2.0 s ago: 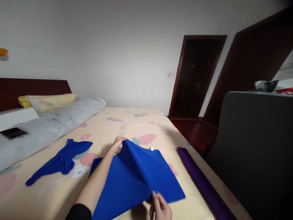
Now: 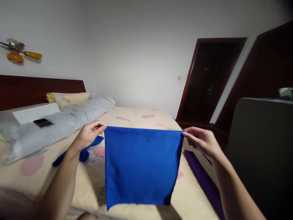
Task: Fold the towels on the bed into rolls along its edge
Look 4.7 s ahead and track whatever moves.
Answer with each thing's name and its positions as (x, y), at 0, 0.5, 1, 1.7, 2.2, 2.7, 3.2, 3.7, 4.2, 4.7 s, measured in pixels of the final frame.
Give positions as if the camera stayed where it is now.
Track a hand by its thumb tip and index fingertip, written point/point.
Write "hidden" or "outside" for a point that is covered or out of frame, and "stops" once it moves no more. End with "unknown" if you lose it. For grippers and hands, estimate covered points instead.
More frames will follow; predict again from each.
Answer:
blue towel: (142, 166) (142, 137) (139, 158) (139, 179) (139, 175) (139, 173) (140, 172) (139, 174) stops
left hand: (108, 127)/(105, 129) (121, 117)/(118, 119) (114, 172)/(117, 171) (107, 202)/(102, 210) (123, 154)/(123, 149) (121, 155)/(125, 152) (124, 153)/(126, 148) (134, 156)/(134, 150) (136, 167)/(137, 159) (133, 182)/(137, 170)
right hand: (181, 133)/(181, 134) (167, 120)/(168, 122) (164, 173)/(165, 178) (171, 211)/(170, 210) (155, 159)/(155, 154) (155, 157)/(153, 154) (155, 157)/(156, 151) (144, 158)/(146, 152) (138, 167)/(139, 159) (143, 181)/(143, 170)

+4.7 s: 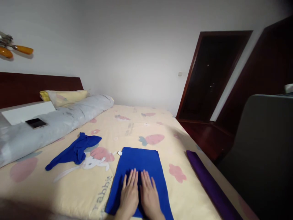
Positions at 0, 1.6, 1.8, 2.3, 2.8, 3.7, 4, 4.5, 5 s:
blue towel: (139, 180) (140, 176) (140, 175) (139, 175) (140, 175) (139, 167) stops
left hand: (132, 187)/(136, 173) (111, 185)/(116, 180) (111, 185)/(116, 179) (131, 203)/(137, 187) (110, 193)/(116, 187) (136, 186)/(140, 172) (123, 184)/(128, 171) (115, 177)/(120, 171) (114, 178)/(121, 175)

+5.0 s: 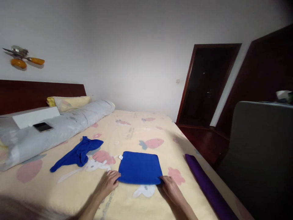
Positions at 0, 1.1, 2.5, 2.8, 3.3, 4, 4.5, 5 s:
blue towel: (140, 168) (140, 172) (140, 167) (140, 167) (140, 166) (138, 169) (138, 168) (168, 165)
left hand: (115, 179)/(123, 176) (136, 188)/(140, 173) (137, 172)/(140, 162) (128, 172)/(132, 161) (120, 171)/(127, 162) (120, 167)/(126, 159) (117, 168)/(123, 162) (115, 190)/(121, 182)
right hand: (165, 184)/(159, 179) (140, 188)/(139, 173) (140, 172)/(139, 162) (153, 173)/(151, 163) (157, 172)/(155, 164) (158, 168)/(152, 162) (158, 175)/(155, 165) (178, 153)/(174, 149)

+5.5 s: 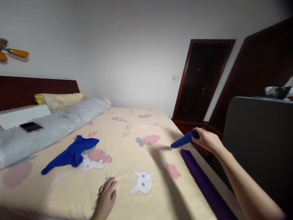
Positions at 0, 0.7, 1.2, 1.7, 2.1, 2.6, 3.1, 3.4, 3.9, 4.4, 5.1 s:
blue towel: (184, 140) (187, 159) (190, 178) stops
blue towel: (72, 153) (72, 153) (73, 153) (95, 167) (124, 186) (129, 188) (136, 173) (130, 192) (131, 192) (130, 192) (130, 181)
left hand: (112, 190)/(117, 182) (112, 188)/(116, 183) (86, 160)/(85, 158) (117, 162)/(118, 166) outside (130, 172)/(129, 167) (86, 157)/(87, 156) (71, 190)/(71, 190) (95, 160)/(95, 157) (91, 151)/(92, 152) (91, 150)/(90, 149)

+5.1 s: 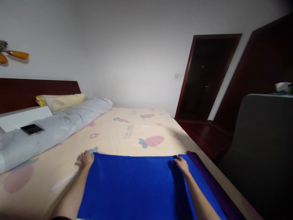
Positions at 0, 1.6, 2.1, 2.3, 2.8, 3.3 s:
left hand: (92, 152)/(91, 151) (58, 204)/(57, 206) (97, 185)/(95, 174) (91, 190)/(88, 179) (132, 175)/(133, 165) (94, 165)/(93, 160)

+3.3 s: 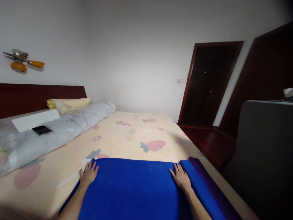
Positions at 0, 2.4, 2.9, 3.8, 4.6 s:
blue towel: (134, 188) (134, 193) (135, 194) (138, 167) (136, 153)
left hand: (96, 167)/(95, 161) (137, 161)/(138, 160) (139, 161)/(139, 162) (117, 130)/(118, 128) (114, 128)/(112, 126)

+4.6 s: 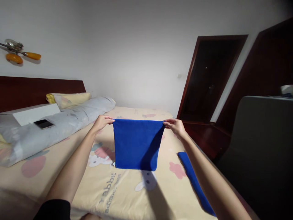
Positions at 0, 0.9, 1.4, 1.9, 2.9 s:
blue towel: (137, 144) (138, 128) (136, 172) (135, 183) (135, 179)
left hand: (116, 121)/(114, 120) (115, 120)/(114, 121) (108, 194)/(109, 194) (105, 212)/(101, 215) (118, 159)/(120, 156)
right hand: (161, 122)/(163, 122) (161, 118)/(162, 119) (167, 195)/(167, 199) unknown

